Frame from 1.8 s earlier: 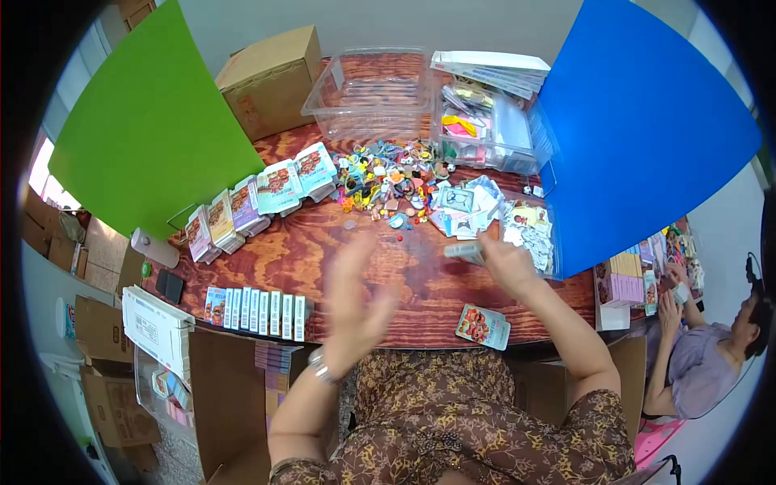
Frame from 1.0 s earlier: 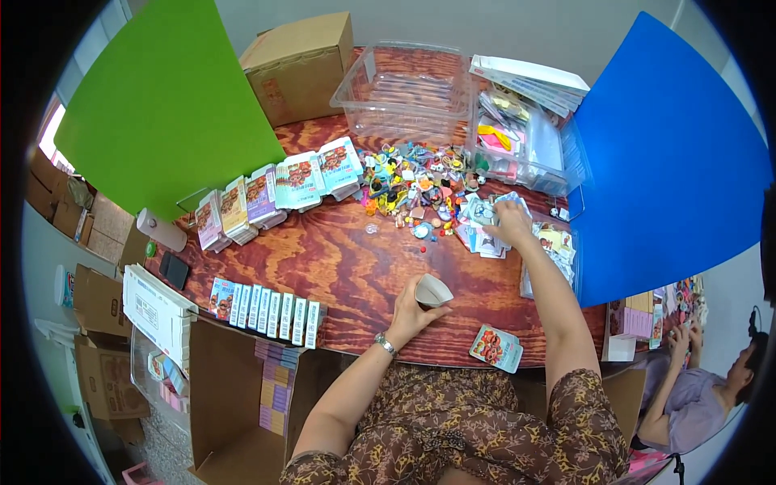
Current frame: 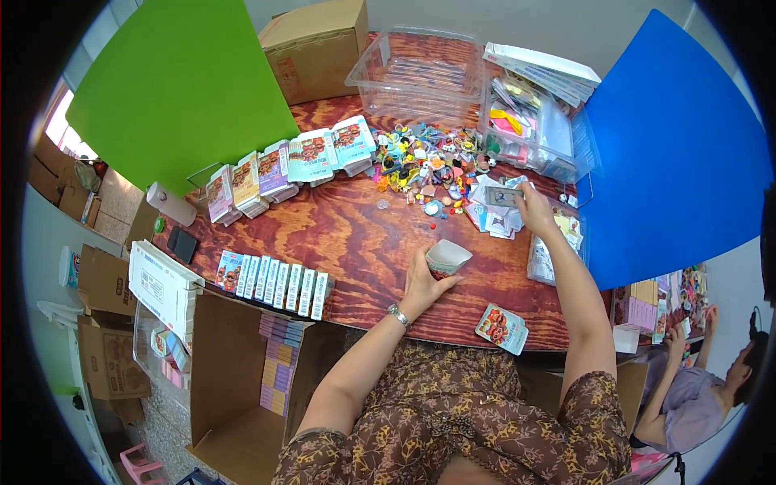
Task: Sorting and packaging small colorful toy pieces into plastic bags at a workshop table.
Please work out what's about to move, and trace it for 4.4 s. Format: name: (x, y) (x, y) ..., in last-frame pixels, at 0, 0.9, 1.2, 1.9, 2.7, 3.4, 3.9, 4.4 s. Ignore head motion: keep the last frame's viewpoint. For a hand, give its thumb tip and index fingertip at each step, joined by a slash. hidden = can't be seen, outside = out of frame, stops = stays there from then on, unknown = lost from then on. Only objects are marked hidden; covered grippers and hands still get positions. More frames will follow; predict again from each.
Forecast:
teal printed small carton: (446, 258) (434, 259) (429, 265) (431, 264) (432, 249) (429, 252) (444, 263) (442, 259)
pale blue-green picture card: (502, 196) (433, 260) hidden hidden hidden hidden hidden hidden
dark hair tie with charm: hidden hidden hidden (450, 179) (451, 178) (428, 249) hidden hidden
left hand: (460, 278)/(433, 248) (445, 276)/(418, 242) (446, 279)/(413, 246) (448, 277)/(417, 246) (447, 266)/(416, 237) (442, 270)/(414, 233) (448, 279)/(429, 238) (453, 278)/(431, 243)
right hand: (515, 196)/(519, 184) (446, 238)/(442, 223) (430, 213)/(429, 198) (448, 182)/(455, 175) (458, 178)/(460, 175) (441, 251)/(439, 243) (444, 260)/(439, 246) (544, 219)/(547, 213)

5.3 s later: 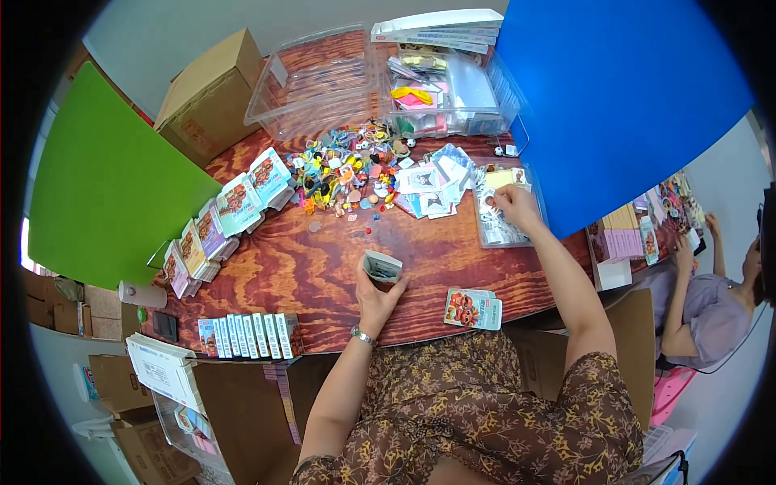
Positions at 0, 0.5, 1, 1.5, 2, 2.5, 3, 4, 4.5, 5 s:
teal printed small carton: (382, 268) (382, 266) (400, 256) (380, 266) (379, 279) (381, 283) (375, 286) (376, 288) (322, 313) (314, 322)
teal printed small carton: (473, 309) (473, 309) (473, 309) (473, 309) (473, 309) (473, 309) (473, 309) (473, 309) (473, 309) (453, 302)
small white sachet: (491, 201) (493, 204) (412, 250) hidden hidden hidden hidden hidden hidden hidden
left hand: (405, 280)/(368, 255) (406, 278)/(369, 251) (413, 269)/(384, 243) (406, 275)/(357, 253) (383, 291)/(364, 275) (378, 295)/(375, 284) (377, 292)/(370, 282) (379, 293)/(374, 284) (324, 313)/(322, 306) (308, 317)/(299, 298)
right hand: (491, 197)/(495, 193) (493, 204)/(501, 200) (422, 249)/(419, 236) (412, 270)/(402, 258) (404, 283)/(391, 272) (399, 276)/(387, 268) (394, 281)/(385, 274) (407, 286)/(387, 276) (435, 279)/(416, 260) (463, 319)/(437, 277)

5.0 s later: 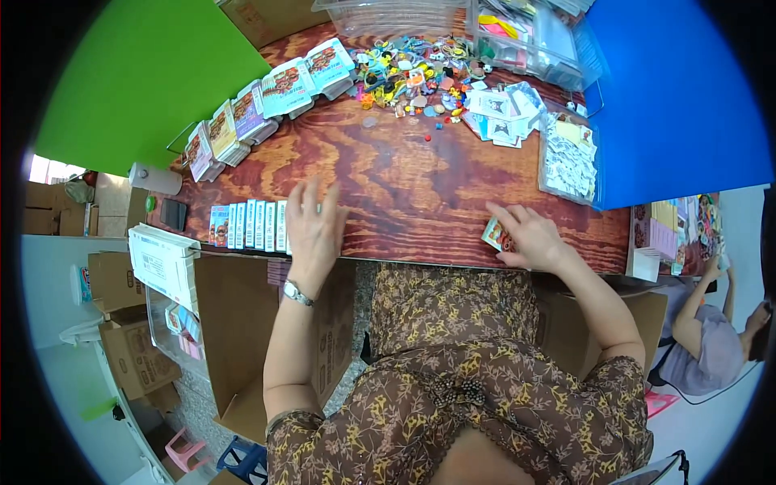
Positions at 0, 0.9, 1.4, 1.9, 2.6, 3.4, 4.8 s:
teal printed small carton: (351, 217) (328, 231) stops
teal printed small carton: (500, 235) (452, 189) (440, 175) (439, 181) (422, 179) (428, 182) (426, 167)
pale lilac picture card: hidden (491, 105) (478, 111) (438, 178) (427, 185) (436, 187) hidden
yellow hair tie with charm: hidden hidden hidden hidden hidden (419, 75) (443, 140)
left hand: (343, 212)/(340, 187) (463, 213)/(441, 174) (456, 196)/(426, 174) (455, 197)/(431, 169) (443, 200)/(409, 172) (448, 202)/(415, 170) (441, 188)/(412, 160)
right hand: (503, 257)/(490, 205) (498, 112)/(507, 96) (507, 115)/(503, 106) (459, 185)/(442, 174) (436, 109)/(434, 90) (424, 73)/(425, 72) (444, 133)/(439, 124)

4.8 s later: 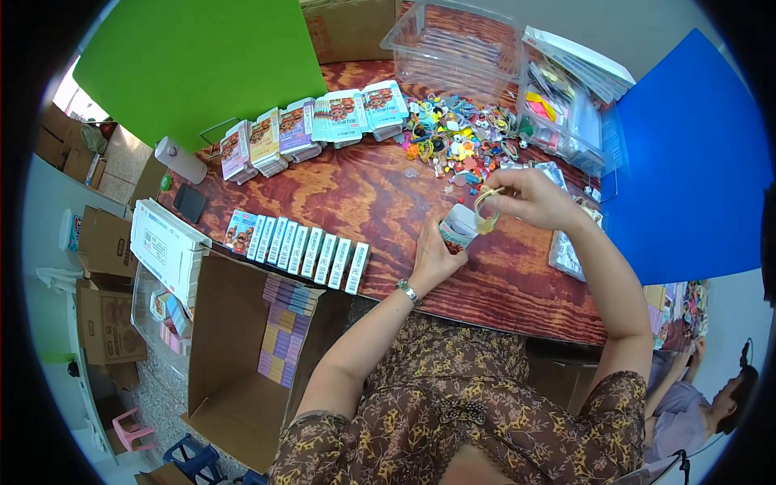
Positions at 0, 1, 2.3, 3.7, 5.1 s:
teal printed small carton: (458, 229) (460, 247) (456, 250) (471, 245) (477, 263)
small pale yellow card: hidden (574, 211) (554, 260) hidden hidden
left hand: (463, 249)/(443, 218) (472, 266)/(453, 229) (472, 267)/(452, 232) (483, 267)/(464, 227) (461, 272)/(467, 260)
right hand: (488, 205)/(484, 195) (576, 212)/(582, 208) (554, 253)/(560, 253) (491, 258)/(492, 243) (492, 264)/(490, 255)

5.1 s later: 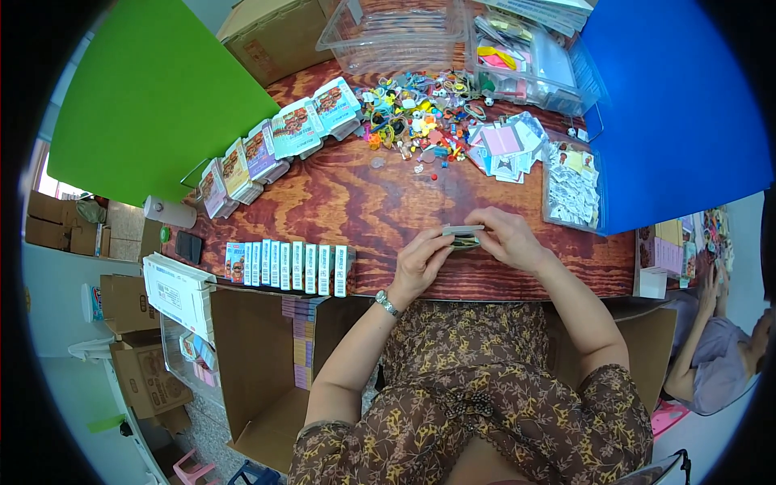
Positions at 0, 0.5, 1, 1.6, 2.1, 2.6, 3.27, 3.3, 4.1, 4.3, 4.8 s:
right hand: (478, 234)/(473, 226) (472, 240)/(466, 229) (471, 253)/(463, 243) (468, 250)/(462, 238) (466, 245)/(453, 234) (467, 241)/(455, 232) (471, 239)/(459, 234) (471, 238)/(459, 233) (474, 246)/(456, 236) (468, 251)/(457, 238) (464, 247)/(455, 234)

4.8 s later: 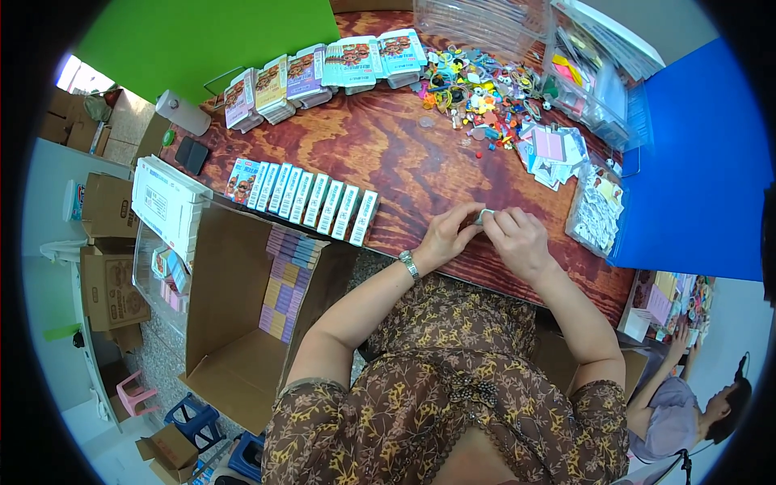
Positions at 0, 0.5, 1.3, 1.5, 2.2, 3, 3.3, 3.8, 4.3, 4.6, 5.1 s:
teal printed small carton: (364, 218) (364, 218) (364, 218) (364, 218) (364, 218) (378, 213) (397, 200) (389, 162) (322, 134) (309, 146) (312, 146)
teal printed small carton: (485, 218) (486, 213) (486, 212) (458, 213) (391, 210) (395, 206) (412, 198) (406, 163) (334, 134) (321, 146) (325, 145)
bunch of closed teal cartons: (323, 202) (323, 202) (323, 202) (323, 202) (323, 202) (345, 205) (359, 202) (351, 154) (296, 130) (285, 143) (285, 142)
left hand: (478, 227)/(480, 204) (478, 224)/(479, 200) (476, 224)/(474, 203) (458, 223)/(455, 196) (311, 217)/(297, 201) (344, 217)/(318, 195) (369, 230)/(334, 196) (347, 173)/(318, 140) (273, 102)/(275, 121) (269, 117)/(265, 135) (243, 153)/(241, 169)
right hand: (492, 231)/(488, 216) (499, 233)/(494, 208) (505, 229)/(506, 206) (465, 249)/(468, 215) (400, 232)/(413, 199) (390, 227)/(400, 192) (418, 225)/(421, 196) (397, 187)/(408, 152) (327, 138)/(337, 127) (319, 149)/(328, 142) (327, 153)/(338, 141)

